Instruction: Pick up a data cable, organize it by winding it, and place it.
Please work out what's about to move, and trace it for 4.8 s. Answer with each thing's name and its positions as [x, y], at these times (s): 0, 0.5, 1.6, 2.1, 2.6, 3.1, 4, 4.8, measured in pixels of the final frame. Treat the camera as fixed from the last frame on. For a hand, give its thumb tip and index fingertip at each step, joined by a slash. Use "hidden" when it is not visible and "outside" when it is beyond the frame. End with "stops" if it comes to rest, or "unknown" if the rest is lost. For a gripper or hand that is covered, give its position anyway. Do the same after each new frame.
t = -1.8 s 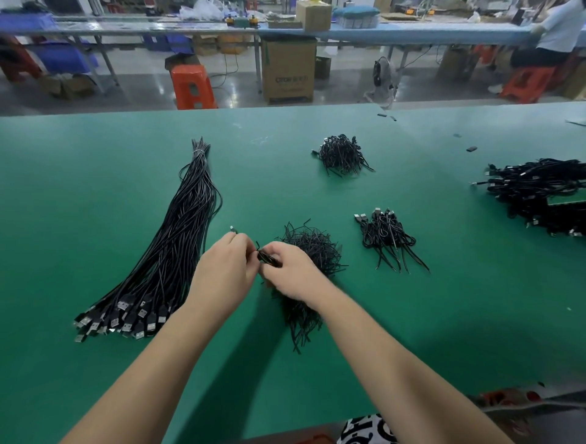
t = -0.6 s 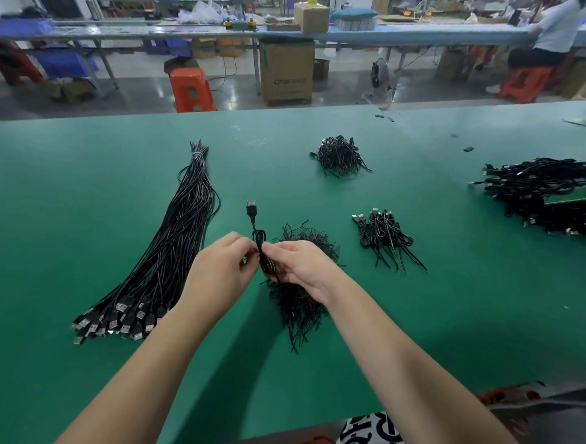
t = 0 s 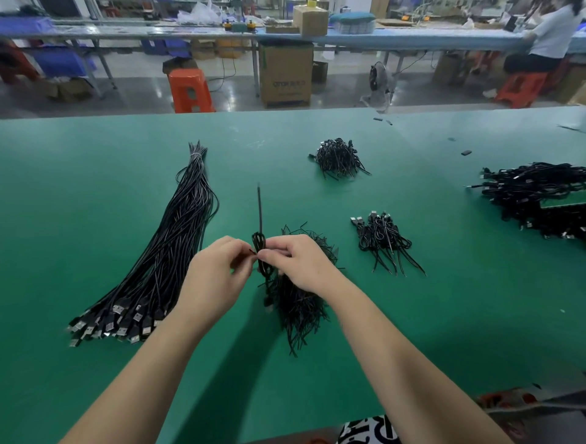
black USB cable: [262, 254] [259, 254] [259, 248] [260, 252] [259, 261] [258, 261] [335, 236] [367, 232]
left hand: [251, 253]/[251, 257] [244, 250]/[245, 256] [249, 251]/[247, 257] [243, 248]/[245, 255] [238, 266]/[245, 265] [250, 259]/[244, 258] [228, 283]/[217, 269] [220, 293]/[217, 284]
right hand: [258, 253]/[260, 255] [261, 263]/[248, 247] [258, 243]/[253, 250] [262, 261]/[249, 246] [254, 252]/[259, 276] [259, 263]/[247, 264] [336, 237]/[345, 248] [366, 233]/[374, 217]

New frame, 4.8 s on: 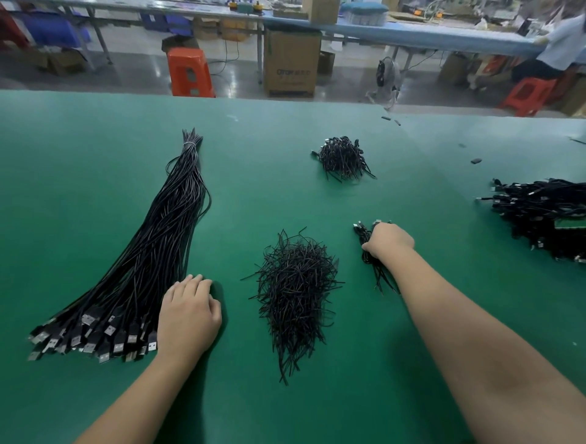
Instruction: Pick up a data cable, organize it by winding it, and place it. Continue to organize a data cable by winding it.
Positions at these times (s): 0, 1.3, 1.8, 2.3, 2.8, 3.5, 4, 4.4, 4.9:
black USB cable: hidden [189, 258] [190, 257] [181, 263] [198, 292] [223, 328] [234, 428] outside [260, 389]
left hand: [207, 303]/[205, 292] [169, 298]/[181, 273] [191, 299]/[186, 269] [197, 288]/[198, 273] [237, 285]/[244, 311] [222, 334]/[215, 354] [233, 267]/[251, 268] [245, 259]/[263, 278] [192, 215]/[231, 202]
right hand: [370, 244]/[379, 227] [201, 315]/[206, 305] [211, 324]/[217, 322] [209, 316]/[200, 317] [294, 194]/[277, 215] [348, 168]/[325, 185] [266, 196]/[259, 222] [227, 225]/[220, 244] [216, 242]/[195, 281]

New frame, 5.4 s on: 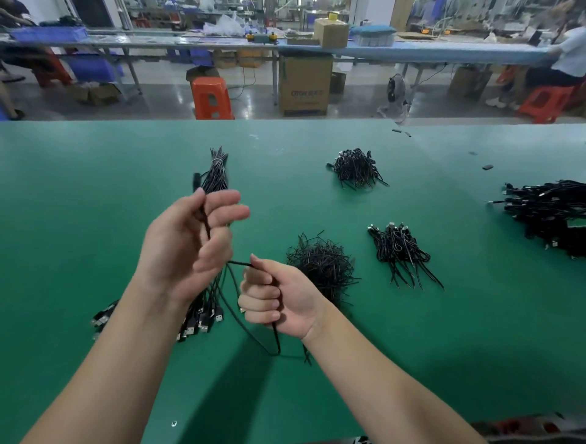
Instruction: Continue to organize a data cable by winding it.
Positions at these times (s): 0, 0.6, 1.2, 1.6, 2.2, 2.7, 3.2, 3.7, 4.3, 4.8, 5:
black USB cable: [273, 316] [258, 271] [247, 272] [254, 270] [227, 250] [246, 272] [242, 254] [240, 248] [263, 262] [268, 269] [265, 267]
left hand: [206, 193]/[239, 202] [241, 244]/[259, 259] [250, 252]/[264, 278] [251, 274]/[246, 294] [215, 209]/[238, 213] [250, 280]/[245, 303] [226, 226]/[255, 229] [239, 219]/[259, 224] [271, 237]/[288, 255] [286, 246]/[292, 272] [281, 241]/[290, 271]
right hand: [241, 258]/[263, 280] [256, 250]/[261, 272] [257, 264]/[268, 283] [263, 259]/[271, 279] [256, 270]/[265, 296] [263, 257]/[267, 276] [254, 265]/[251, 286] [261, 278]/[263, 287] [260, 286]/[282, 274] [255, 286]/[271, 276] [253, 290]/[263, 277]

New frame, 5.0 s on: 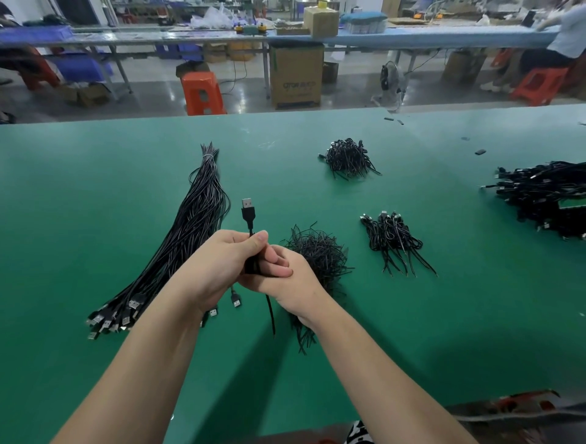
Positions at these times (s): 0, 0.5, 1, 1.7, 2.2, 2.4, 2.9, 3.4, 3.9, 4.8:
black USB cable: [253, 260] [264, 253] [251, 260] [250, 260] [280, 244] [287, 242] [304, 234] [302, 234] [321, 235] [281, 256]
left hand: [268, 233]/[277, 262] [256, 241]/[258, 265] [257, 245]/[239, 266] [259, 253]/[256, 261] [289, 239]/[282, 250] [298, 235]/[290, 247] [311, 224]/[304, 233] [309, 230]/[305, 236] [270, 268]/[265, 265] [260, 257]/[266, 259]
right hand: [242, 283]/[253, 270] [251, 266]/[264, 258] [249, 277]/[252, 265] [252, 268]/[251, 279] [281, 253]/[272, 269] [294, 251]/[290, 266] [303, 243]/[300, 249] [307, 240]/[299, 254] [319, 236]/[313, 252] [283, 256]/[281, 272]

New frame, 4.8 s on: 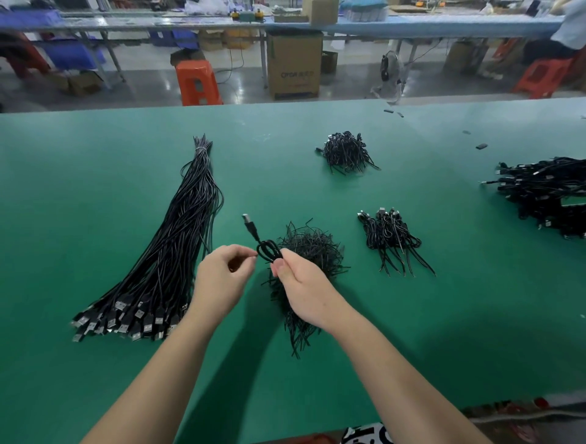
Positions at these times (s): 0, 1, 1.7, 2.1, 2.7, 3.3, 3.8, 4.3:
black USB cable: [274, 257] [270, 271] [261, 278] [260, 277] [262, 278] [250, 243] [279, 266] [280, 259]
black twist tie: [261, 258] [269, 262] [261, 274] [261, 272] [253, 258] [246, 244] hidden hidden
left hand: [252, 258]/[257, 260] [256, 252]/[262, 257] [257, 266]/[260, 274] [260, 257]/[260, 275] [257, 267]/[256, 274] [238, 238]/[243, 245] [252, 261]/[260, 262] [266, 258]/[267, 255]
right hand: [275, 258]/[273, 274] [266, 261]/[266, 279] [257, 283]/[270, 288] [259, 281]/[275, 290] [257, 280]/[277, 285] [271, 231]/[295, 203] [272, 248]/[262, 253] [274, 239]/[277, 246]

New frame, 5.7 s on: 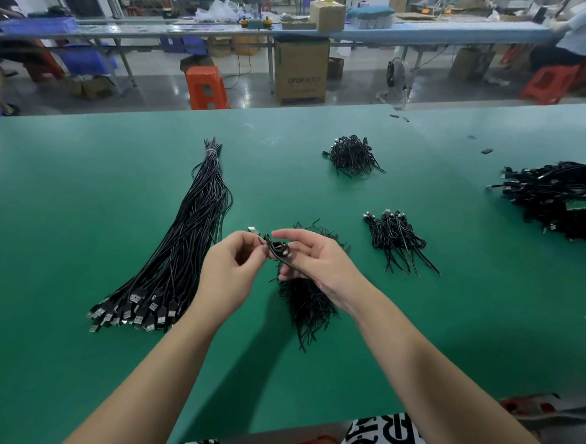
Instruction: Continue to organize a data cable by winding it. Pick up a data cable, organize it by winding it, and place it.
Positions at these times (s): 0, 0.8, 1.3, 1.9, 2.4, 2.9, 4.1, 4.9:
black USB cable: [277, 249] [277, 253] [280, 259] [278, 255] [278, 260] [341, 236] hidden hidden
black twist tie: [267, 245] [270, 249] [273, 251] [278, 254] [278, 261] hidden hidden hidden
left hand: [264, 247]/[265, 251] [266, 251]/[264, 258] [262, 258]/[268, 260] [270, 252]/[270, 255] [274, 256]/[260, 242] [251, 271]/[239, 254] [242, 281]/[237, 265] [211, 269]/[219, 253]
right hand: [281, 253]/[271, 240] [277, 259]/[267, 241] [277, 253]/[271, 275] [279, 250]/[281, 271] [278, 258]/[276, 270] [332, 228]/[345, 242] [347, 199]/[354, 210] [234, 300]/[241, 287]

